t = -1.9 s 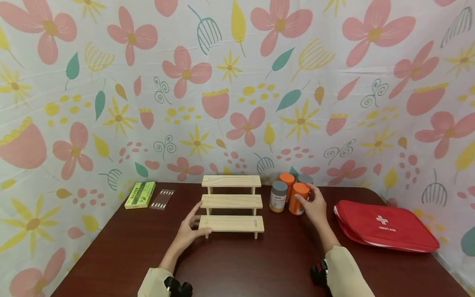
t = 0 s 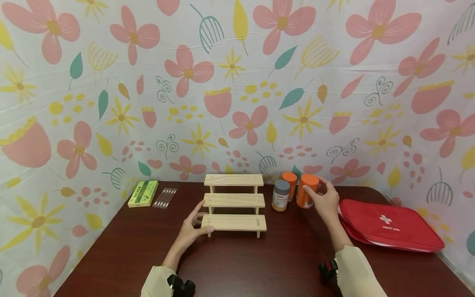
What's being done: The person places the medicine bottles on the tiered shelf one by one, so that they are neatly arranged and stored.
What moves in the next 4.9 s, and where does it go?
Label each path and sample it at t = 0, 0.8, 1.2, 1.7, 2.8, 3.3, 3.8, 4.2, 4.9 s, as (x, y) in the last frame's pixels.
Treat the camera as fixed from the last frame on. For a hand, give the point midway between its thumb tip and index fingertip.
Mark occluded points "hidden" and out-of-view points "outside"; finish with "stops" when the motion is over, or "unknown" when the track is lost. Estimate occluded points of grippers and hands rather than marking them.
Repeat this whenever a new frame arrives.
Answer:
orange medicine bottle: (307, 191) (301, 174) (290, 163) (275, 154) (230, 164) (218, 167) stops
right hand: (319, 181) (312, 163) (301, 152) (284, 142) (239, 151) (227, 154) (225, 154) (226, 155) (234, 156)

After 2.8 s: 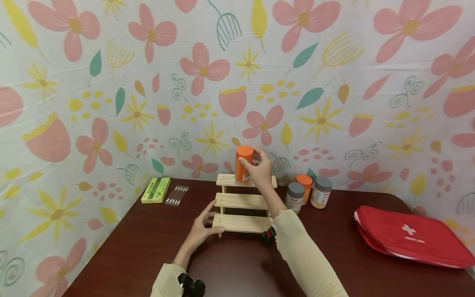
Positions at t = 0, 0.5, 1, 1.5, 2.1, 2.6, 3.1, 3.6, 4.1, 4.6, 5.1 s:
orange medicine bottle: (243, 164) (231, 167) stops
right hand: (253, 152) (240, 155) (238, 155) (239, 155) (248, 156) (267, 161) (294, 169) (323, 172) (334, 175) (337, 179) (335, 184)

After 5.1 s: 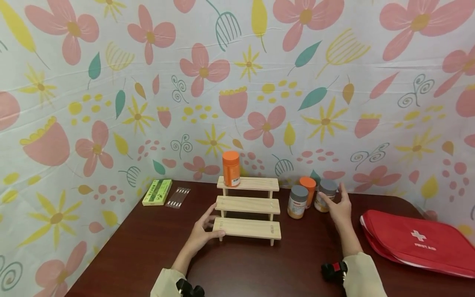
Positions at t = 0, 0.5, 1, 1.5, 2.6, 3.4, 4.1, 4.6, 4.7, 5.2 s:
gray-capped medicine bottle: (325, 196) (325, 196) (326, 196) (329, 195) (335, 186) (332, 180) (306, 167) (274, 165) (269, 166) (258, 168)
right hand: (340, 187) (338, 187) (338, 187) (340, 185) (346, 177) (344, 171) (316, 158) (283, 154) (279, 154) (267, 157)

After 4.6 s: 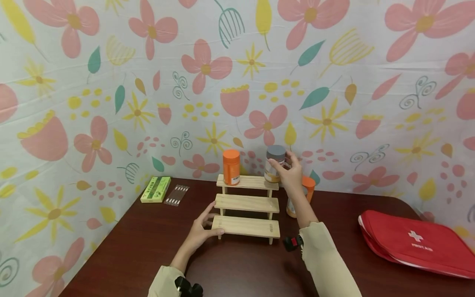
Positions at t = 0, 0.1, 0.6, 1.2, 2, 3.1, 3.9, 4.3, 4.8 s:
gray-capped medicine bottle: (275, 164) (270, 165) (259, 167) stops
right hand: (284, 154) (280, 153) (268, 156) (268, 160) (277, 161) (313, 178) (307, 187) (306, 189) (306, 191)

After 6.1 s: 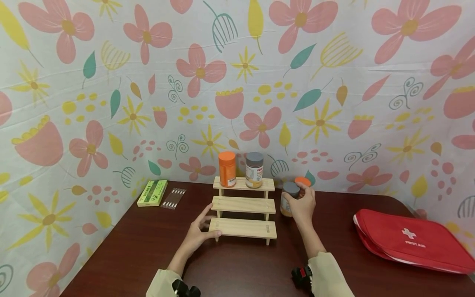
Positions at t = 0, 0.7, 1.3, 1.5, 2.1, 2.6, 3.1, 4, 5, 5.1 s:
gray-capped medicine bottle: (289, 200) (292, 190) (277, 190) (263, 192) (243, 192) (233, 191) (226, 192) stops
right hand: (298, 188) (300, 178) (286, 178) (271, 181) (250, 181) (240, 180) (233, 182) (235, 181) (258, 181) (262, 182)

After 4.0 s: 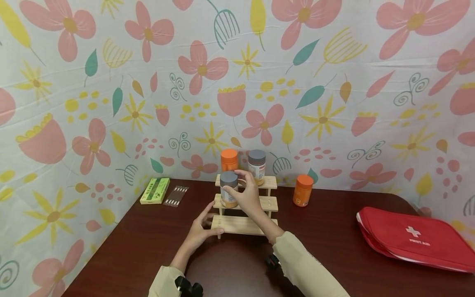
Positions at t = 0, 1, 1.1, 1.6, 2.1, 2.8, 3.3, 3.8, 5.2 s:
right hand: (237, 179) (260, 179) (264, 180) (287, 180) (310, 176) (313, 178) (314, 180) (315, 181) (319, 176)

